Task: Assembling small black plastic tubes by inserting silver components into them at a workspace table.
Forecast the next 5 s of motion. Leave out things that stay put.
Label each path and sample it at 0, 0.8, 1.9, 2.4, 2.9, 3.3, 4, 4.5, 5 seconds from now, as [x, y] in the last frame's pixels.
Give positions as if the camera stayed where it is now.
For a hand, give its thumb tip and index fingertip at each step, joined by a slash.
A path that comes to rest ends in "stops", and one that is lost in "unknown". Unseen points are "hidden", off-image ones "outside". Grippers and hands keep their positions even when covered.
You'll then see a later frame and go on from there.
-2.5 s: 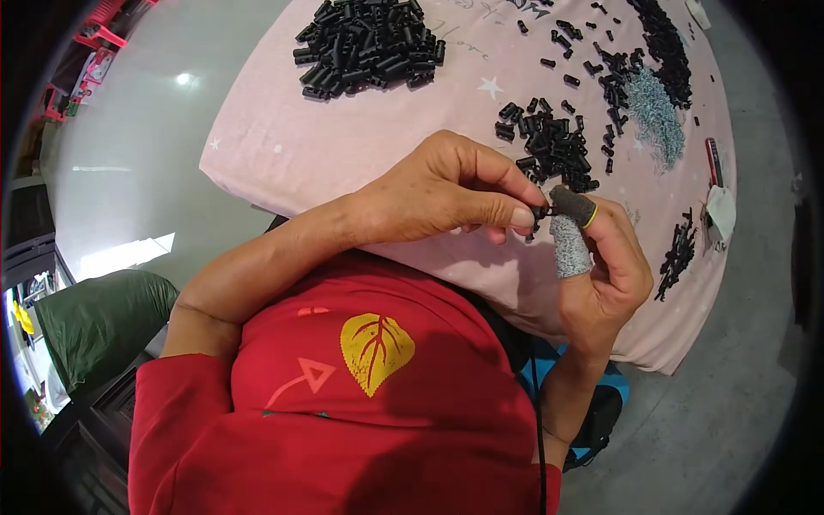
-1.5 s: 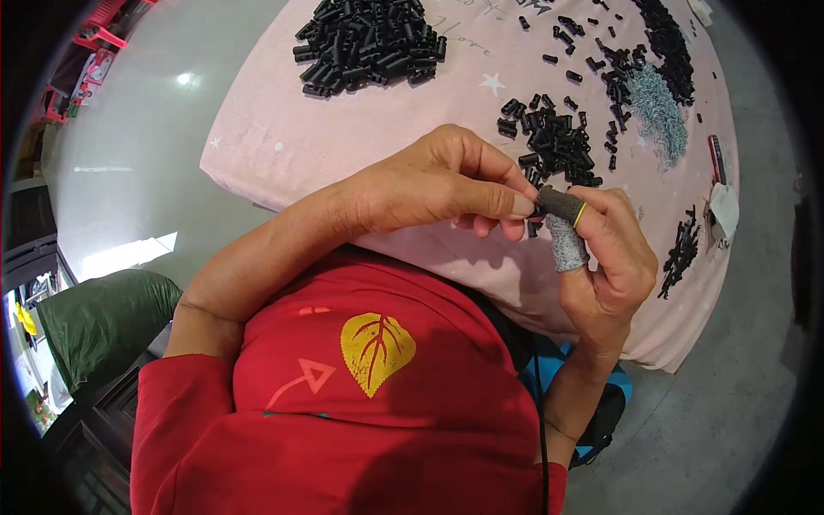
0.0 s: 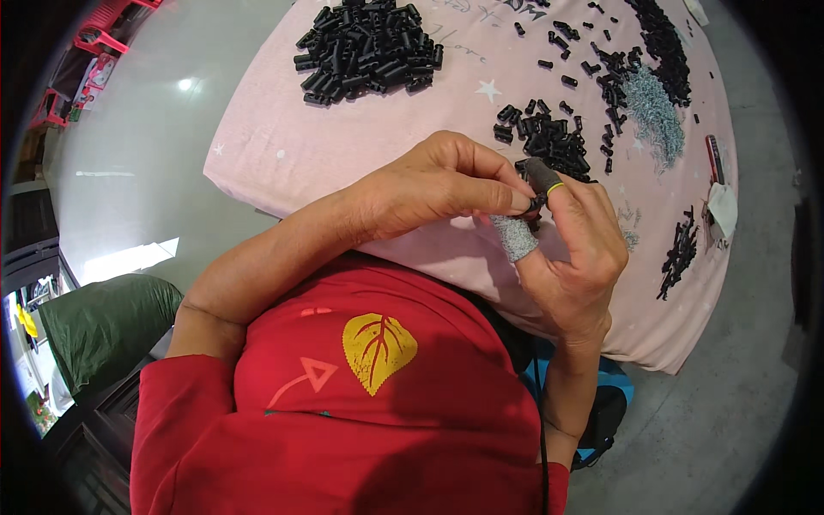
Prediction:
small black plastic tube: [536, 205] [538, 207] [533, 217] [536, 216] [540, 214] [518, 183] hidden hidden hidden
left hand: [517, 206]/[528, 206] [525, 196]/[529, 208] [528, 209]/[528, 222] [527, 205]/[526, 221] [527, 205]/[531, 214] [503, 193]/[504, 190] [394, 73]/[405, 49] [499, 178]/[525, 157] [498, 186]/[508, 165]
right hand: [520, 211]/[541, 171] [525, 213]/[547, 179] [524, 217]/[544, 203] [523, 220]/[542, 198] [526, 216]/[543, 190] [529, 234]/[551, 211] [555, 215]/[559, 199] [587, 221]/[593, 208] [624, 260]/[631, 250]

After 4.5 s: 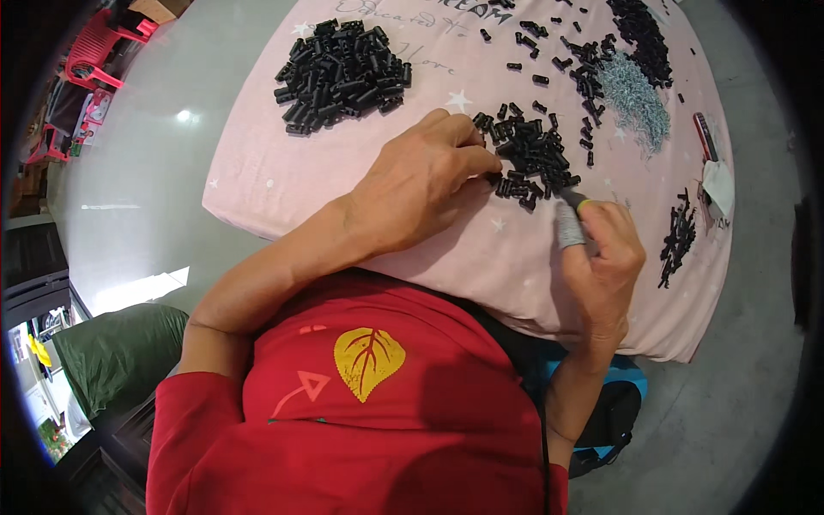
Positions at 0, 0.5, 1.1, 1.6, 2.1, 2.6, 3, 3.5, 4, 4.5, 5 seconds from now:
small black plastic tube: [492, 176] [479, 176] [474, 177] [473, 175] [473, 176] [498, 192] [505, 190] [527, 211] [523, 221] [522, 214] [480, 170]
left hand: [477, 186]/[501, 162] [477, 193]/[483, 173] [474, 193]/[483, 175] [471, 189]/[483, 172] [467, 187]/[484, 163] [487, 201]/[498, 189] [495, 194]/[513, 184] [508, 203]/[524, 198] [515, 222]/[525, 212] [506, 213]/[520, 210] [462, 166]/[478, 169]
right hand: [572, 218]/[576, 204] [617, 253]/[623, 241] [598, 255]/[606, 240] [594, 263]/[601, 246] [593, 247]/[589, 224] [581, 235]/[578, 208] [543, 237]/[549, 213] [538, 235]/[548, 209] [537, 235]/[546, 212] [546, 236]/[552, 204] [552, 230]/[551, 207]

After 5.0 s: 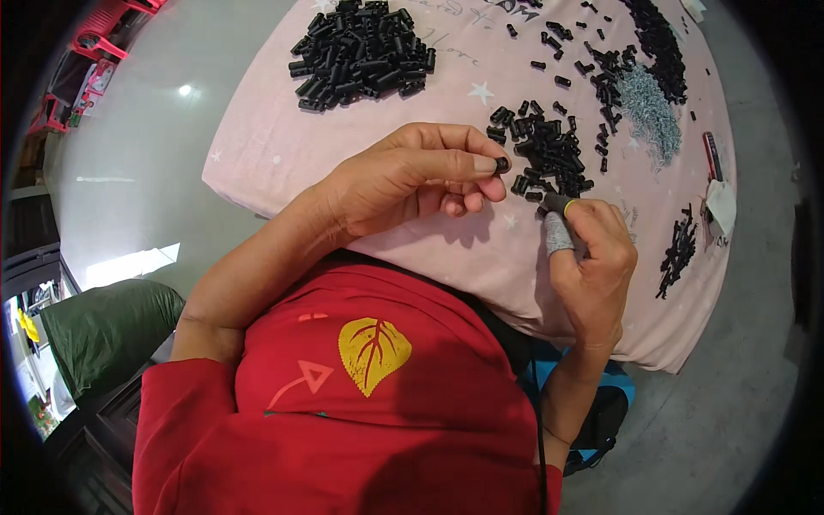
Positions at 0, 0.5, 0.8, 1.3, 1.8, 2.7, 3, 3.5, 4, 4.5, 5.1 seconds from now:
small black plastic tube: [502, 165] [507, 175] [509, 175] [518, 204] [520, 205] [525, 205] [526, 207] [523, 202] [527, 203] [525, 207] [529, 202]
small black plastic insert: [543, 210] [517, 185] [521, 184] [526, 207] [531, 204] hidden hidden hidden hidden hidden hidden
left hand: [486, 159]/[499, 164] [491, 171]/[505, 171] [494, 173]/[507, 174] [504, 212]/[520, 203] [504, 208]/[519, 202] [509, 206]/[524, 199] [510, 214]/[525, 201] [509, 206]/[521, 203] [510, 205]/[523, 201] [512, 211]/[519, 206] [513, 201]/[525, 200]
right hand: [563, 232]/[564, 210] [549, 215]/[548, 188] [543, 217]/[539, 192] [540, 226]/[541, 195] [538, 224]/[541, 192] [541, 218]/[548, 191] [548, 221]/[550, 192] [553, 217]/[548, 186] [551, 215]/[546, 186] [556, 222]/[550, 195] [545, 215]/[542, 183]

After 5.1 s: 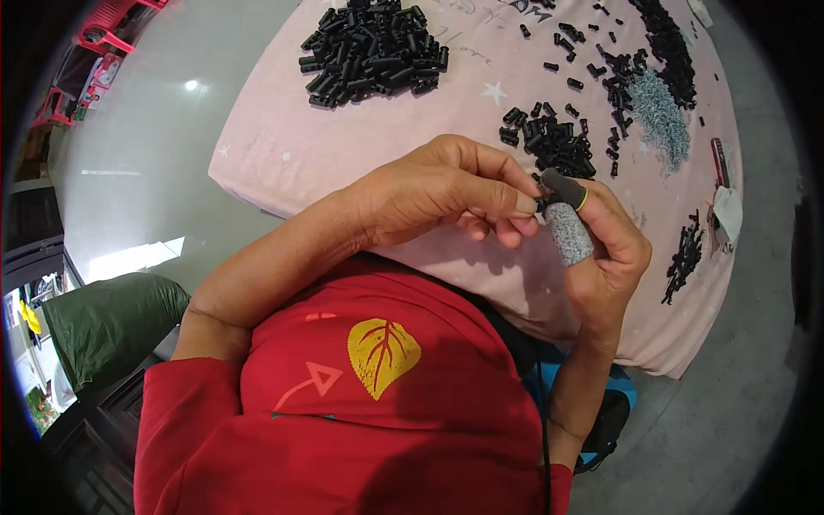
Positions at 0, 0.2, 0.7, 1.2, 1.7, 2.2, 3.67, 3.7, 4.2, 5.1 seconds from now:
small black plastic tube: [542, 203] [545, 207] [548, 204] [548, 197] [542, 202] [541, 213] [536, 204] [537, 204] [555, 198] [530, 186]
left hand: [526, 202]/[537, 201] [529, 205]/[539, 206] [530, 204]/[539, 206] [530, 197]/[542, 196] [532, 195]/[541, 200] [532, 203]/[539, 204] [528, 195]/[536, 210] [529, 195]/[535, 210] [528, 174]/[540, 198] [514, 185]/[521, 184]
right hand: [557, 216]/[555, 184] [561, 221]/[562, 186] [545, 225]/[558, 181] [542, 213]/[556, 170] [534, 211]/[553, 169] [529, 214]/[545, 176] [533, 217]/[545, 183] [533, 216]/[545, 184] [538, 205]/[555, 182] [536, 213]/[547, 185]

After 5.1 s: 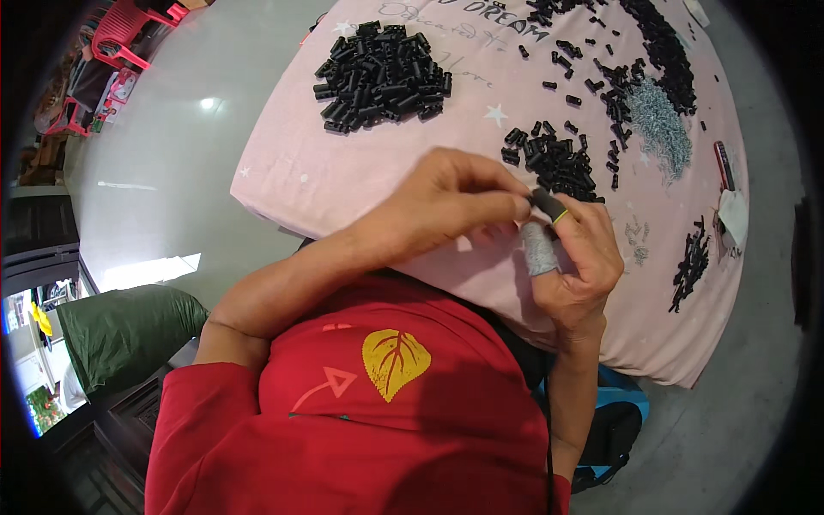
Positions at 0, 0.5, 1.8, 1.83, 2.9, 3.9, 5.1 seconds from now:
small black plastic tube: hidden hidden hidden hidden [524, 187] [548, 212] [564, 227]
left hand: [516, 203]/[523, 202] [386, 99]/[396, 76] [505, 221]/[527, 200] [507, 218]/[532, 195] [514, 200]/[531, 177] [534, 220]/[555, 208] [542, 210]/[564, 213]
right hand: [538, 229]/[547, 202] [554, 230]/[552, 211] [609, 259]/[618, 244] [605, 261]/[613, 245] [600, 278]/[600, 247] [588, 235]/[590, 210] [581, 245]/[591, 218]

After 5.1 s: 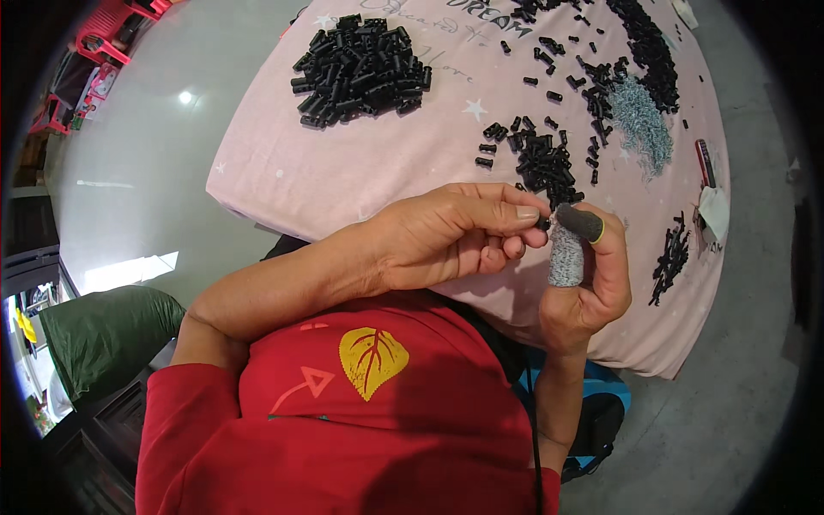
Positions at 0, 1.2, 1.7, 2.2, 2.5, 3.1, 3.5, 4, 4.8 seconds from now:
small black plastic tube: [542, 223] [498, 176] [504, 193] [510, 206] [513, 210] [521, 217] [519, 226] [515, 214] [520, 220]
left hand: [520, 205]/[542, 208] [481, 170]/[494, 171] [488, 188]/[503, 190] [494, 204]/[509, 203] [499, 208]/[512, 206] [505, 214]/[514, 214] [504, 230]/[514, 220] [503, 215]/[512, 211] [505, 225]/[518, 215]
right hand: [560, 241]/[570, 214] [557, 241]/[561, 214] [539, 245]/[538, 224] [535, 232]/[541, 214] [532, 232]/[536, 209] [538, 234]/[544, 212] [545, 247]/[541, 217] [553, 239]/[537, 205] [541, 228]/[536, 200]

